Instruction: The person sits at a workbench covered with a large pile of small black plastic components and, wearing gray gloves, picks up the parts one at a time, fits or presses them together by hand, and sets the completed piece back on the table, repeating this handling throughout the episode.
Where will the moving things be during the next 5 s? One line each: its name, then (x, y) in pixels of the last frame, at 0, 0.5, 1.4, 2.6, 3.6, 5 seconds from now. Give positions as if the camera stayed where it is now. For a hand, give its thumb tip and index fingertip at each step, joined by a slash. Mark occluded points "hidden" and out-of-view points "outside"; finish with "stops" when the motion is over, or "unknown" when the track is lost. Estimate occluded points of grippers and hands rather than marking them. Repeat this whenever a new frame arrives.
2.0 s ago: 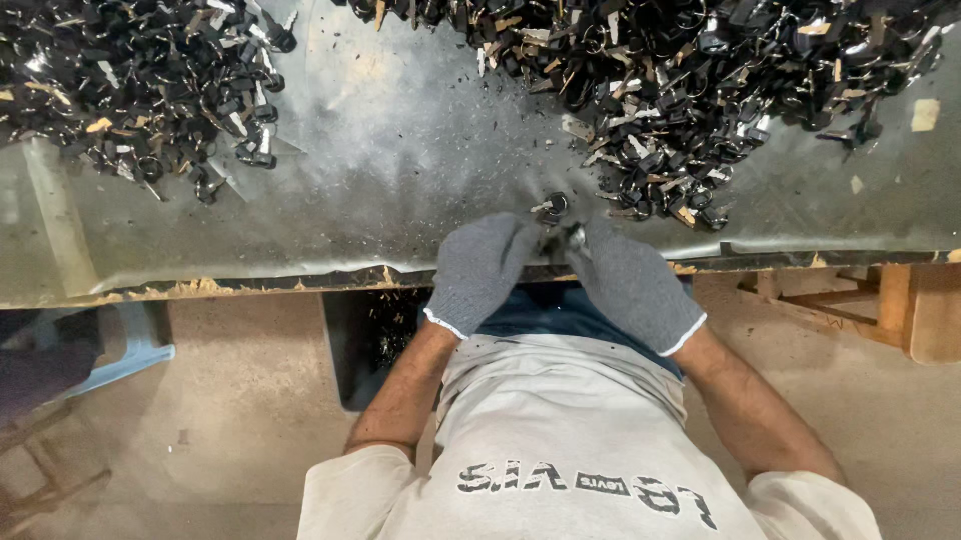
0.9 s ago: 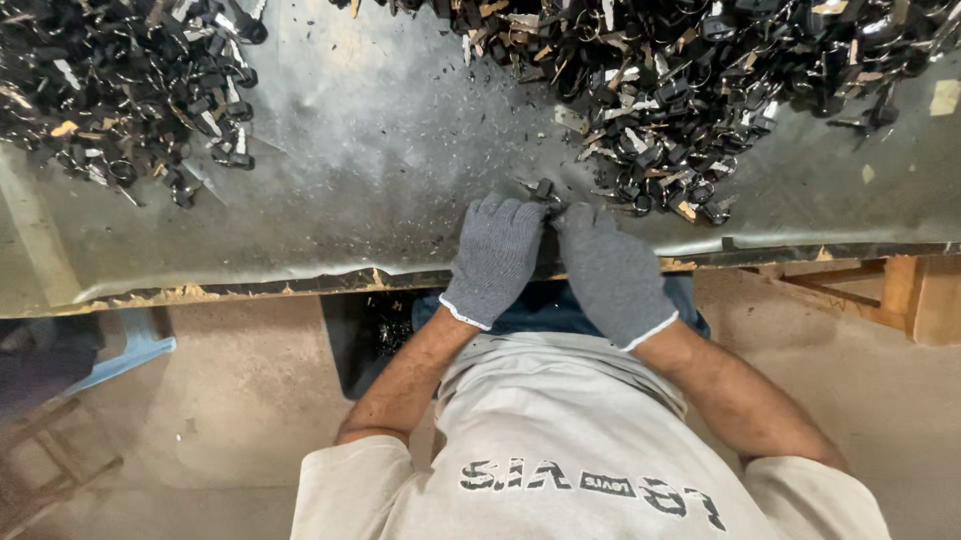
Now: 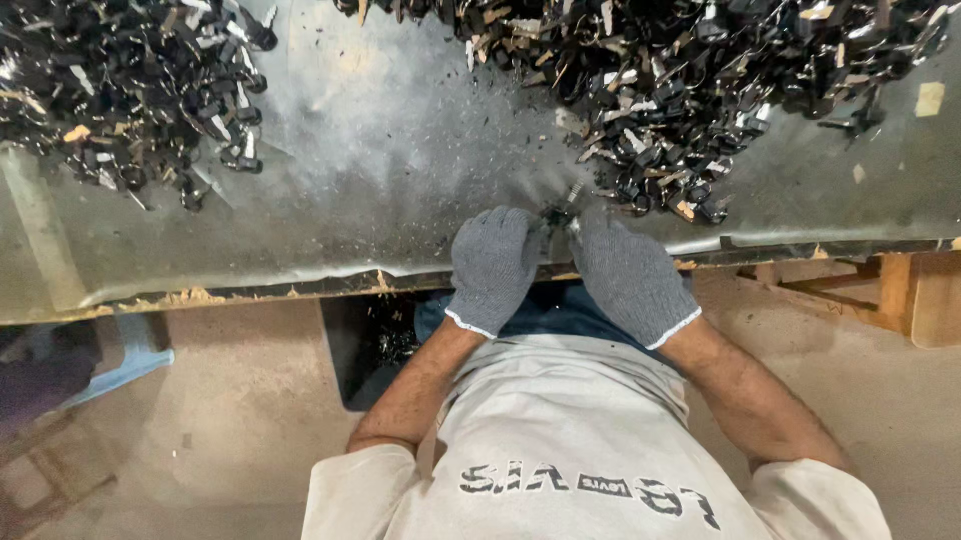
pair of black-headed keys on a ring: (559, 214) (559, 213) (336, 153) stops
left hand: (535, 236)/(527, 230) (542, 240)/(532, 242) (574, 206)/(588, 174) (539, 224)/(525, 207) (534, 228)/(534, 214) (523, 234)/(521, 221)
right hand: (571, 245)/(585, 226) (588, 237)/(601, 208) (562, 257)/(563, 228) (564, 246)/(585, 207) (566, 218)/(582, 212) (581, 238)/(588, 219)

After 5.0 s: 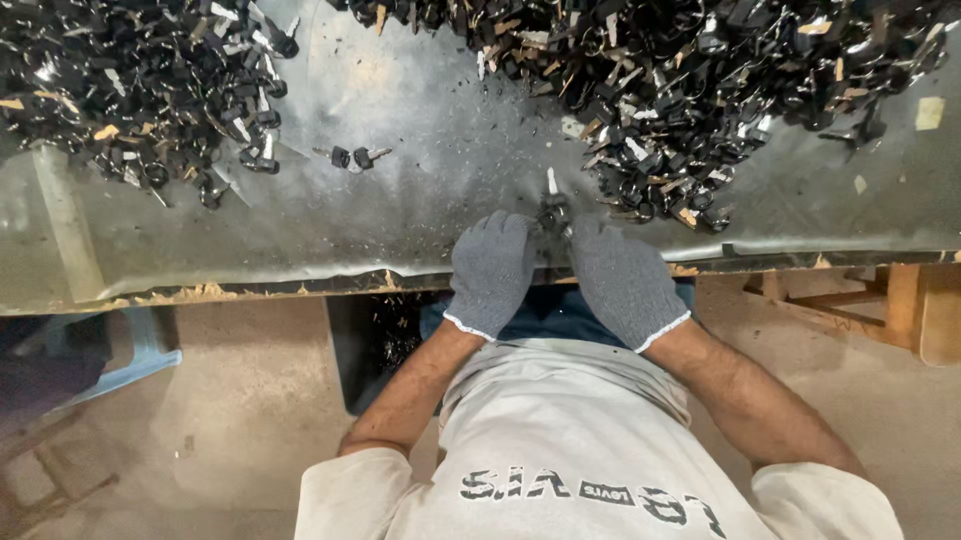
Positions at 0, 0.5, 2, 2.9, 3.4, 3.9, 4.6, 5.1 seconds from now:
pair of black-headed keys on a ring: (556, 210) (552, 223) (551, 202) (554, 227) (325, 137) stops
small metal hand tool: hidden (555, 243) hidden hidden (554, 227) (571, 233) (559, 220) (557, 219)
left hand: (529, 240)/(528, 228) (538, 249)/(535, 249) (528, 247)/(543, 214) (538, 249)/(524, 249) (598, 123)/(588, 93) (532, 229)/(532, 200) (532, 231)/(537, 208) (539, 230)/(545, 209)
right hand: (586, 246)/(593, 227) (557, 260)/(568, 247) (561, 251)/(566, 231) (580, 245)/(587, 232) (562, 248)/(576, 232) (575, 255)/(590, 231) (569, 242)/(574, 223) (579, 229)/(579, 212)

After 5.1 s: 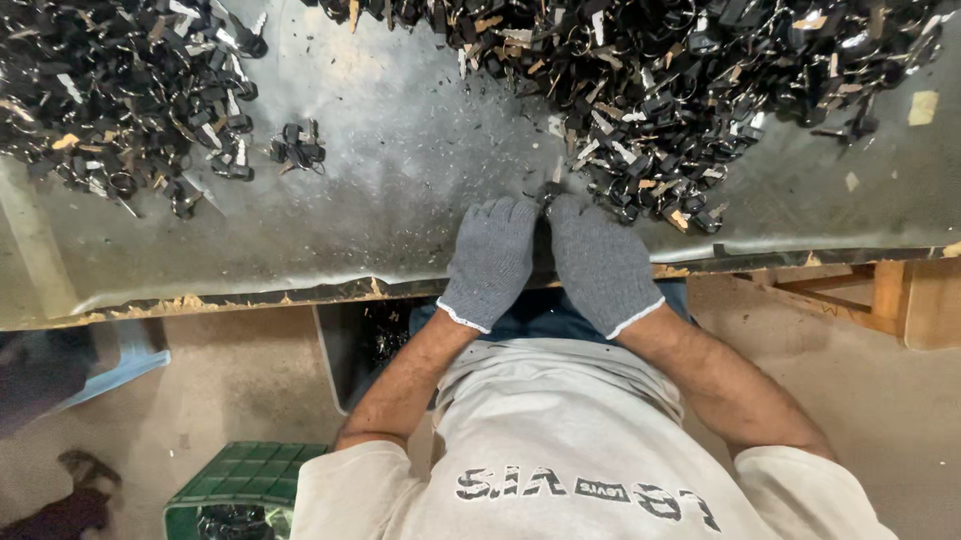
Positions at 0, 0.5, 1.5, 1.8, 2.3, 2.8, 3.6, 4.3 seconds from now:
pair of black-headed keys on a ring: (550, 193) (537, 187) (541, 202) (526, 196) (536, 200) (532, 189) (543, 203) (540, 209)
small metal hand tool: (546, 216) (544, 214) (534, 256) (565, 230) hidden hidden hidden hidden
left hand: (528, 227)/(533, 206) (521, 226)/(525, 188) (523, 209)/(526, 155) (511, 218)/(511, 191) (519, 230)/(522, 208) (523, 221)/(526, 201) (524, 233)/(530, 212) (519, 241)/(526, 210)
right hand: (568, 226)/(568, 208) (540, 241)/(551, 217) (535, 275)/(547, 254) (562, 249)/(582, 214) (565, 239)/(570, 210) (570, 230)/(564, 215) (565, 224)/(577, 214) (567, 250)/(571, 233)

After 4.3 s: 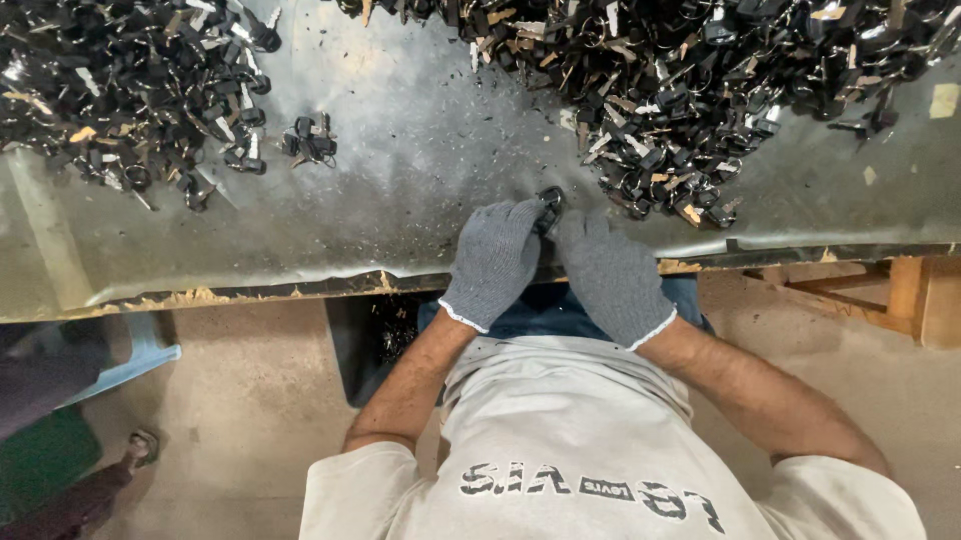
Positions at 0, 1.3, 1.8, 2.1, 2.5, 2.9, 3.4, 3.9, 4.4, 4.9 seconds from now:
pair of black-headed keys on a ring: (550, 204) (559, 212) (328, 104) stops
pair of black-headed keys on a ring: hidden hidden hidden (553, 213) (548, 203) (557, 199) (551, 194) (555, 199) (547, 189) (555, 192)
small metal hand tool: hidden hidden (562, 219) (581, 210) (562, 218) (566, 214) (570, 208) (559, 208) hidden hidden
left hand: (528, 236)/(536, 205) (543, 236)/(531, 240) (584, 118)/(582, 83) (545, 228)/(545, 198) (532, 224)/(531, 209) (534, 232)/(541, 206) (534, 220)/(534, 193) (535, 225)/(540, 202) (532, 216)/(537, 199) (530, 226)/(544, 201)
right hand: (576, 246)/(580, 229) (578, 235)/(581, 214) (566, 242)/(583, 225) (589, 232)/(606, 221) (564, 238)/(576, 219) (569, 231)/(579, 212) (567, 237)/(573, 186) (568, 223)/(582, 204) (570, 224)/(573, 199) (554, 235)/(566, 212)

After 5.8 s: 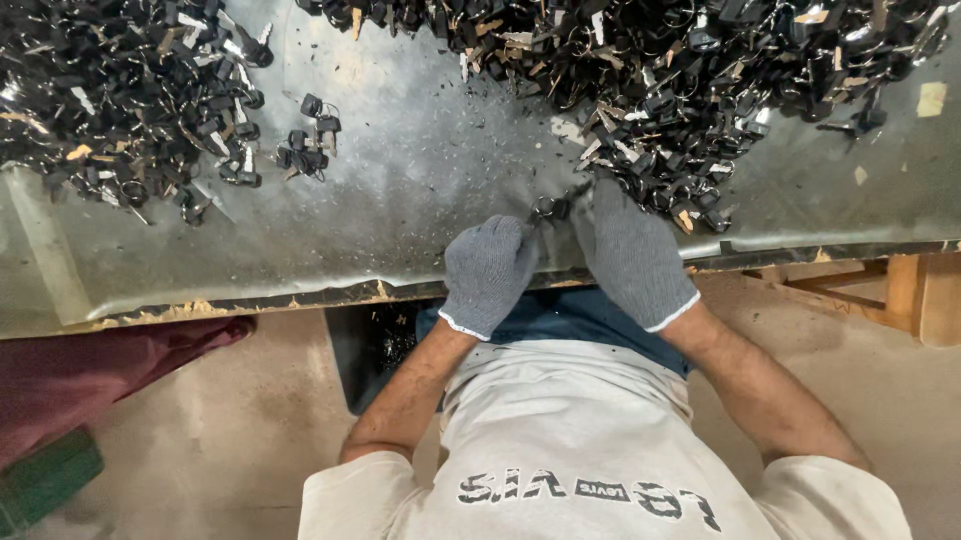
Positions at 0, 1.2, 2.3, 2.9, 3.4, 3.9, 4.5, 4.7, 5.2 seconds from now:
pair of black-headed keys on a ring: (551, 208) (540, 200) (535, 204) (536, 199) (538, 197) (539, 199) (540, 204) (544, 210) (293, 151)
small metal hand tool: hidden (571, 213) (550, 224) (544, 218) (553, 207) (559, 194) (546, 231) (550, 222) (551, 222)
left hand: (531, 238)/(520, 239) (529, 221)/(523, 188) (520, 233)/(523, 215) (526, 234)/(529, 213) (525, 230)/(521, 196) (525, 234)/(519, 201) (531, 242)/(521, 244) (533, 240)/(516, 246) (555, 109)/(566, 77)
right hand: (580, 216)/(600, 209) (574, 230)/(597, 199) (553, 243)/(564, 203) (568, 231)/(578, 218) (552, 233)/(570, 211) (549, 214)/(567, 197) (545, 261)/(556, 232) (568, 236)/(573, 202) (555, 240)/(568, 202)

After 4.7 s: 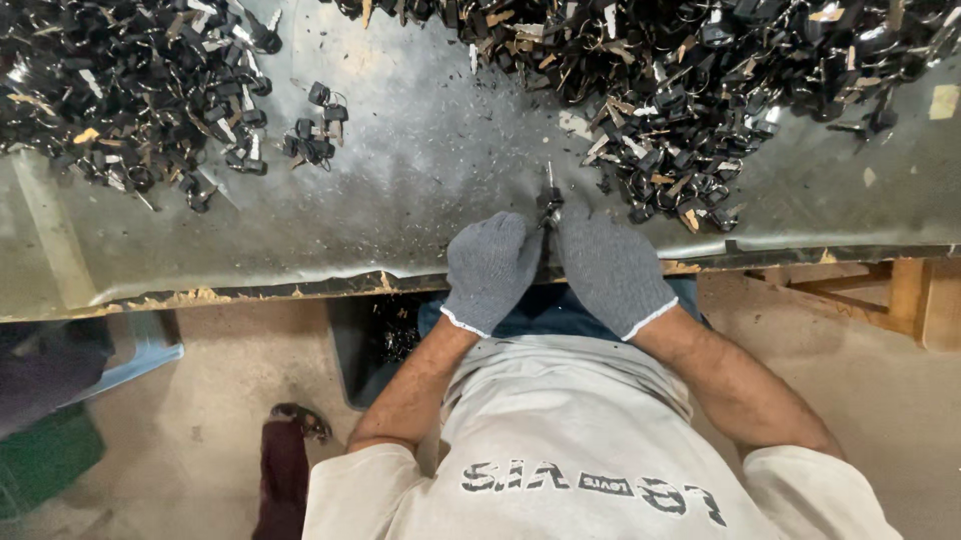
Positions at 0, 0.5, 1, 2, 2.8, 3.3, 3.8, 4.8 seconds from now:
pair of black-headed keys on a ring: (550, 206) (300, 140) stops
pair of black-headed keys on a ring: hidden hidden (549, 186) (550, 180) (554, 191) (563, 205) stops
small metal hand tool: (556, 218) (556, 218) (575, 224) hidden hidden hidden hidden (573, 216)
left hand: (538, 236)/(520, 241) (564, 104)/(576, 71) (532, 209)/(532, 172) (537, 214)/(536, 201) (540, 226)/(539, 211) (538, 235)/(542, 213) (539, 238)/(542, 217) (538, 235)/(537, 211)
right hand: (572, 232)/(579, 198) (559, 236)/(574, 198) (576, 242)/(605, 208) (572, 227)/(579, 210) (584, 231)/(586, 219) (582, 236)/(586, 219) (575, 234)/(582, 226) (573, 237)/(587, 209)

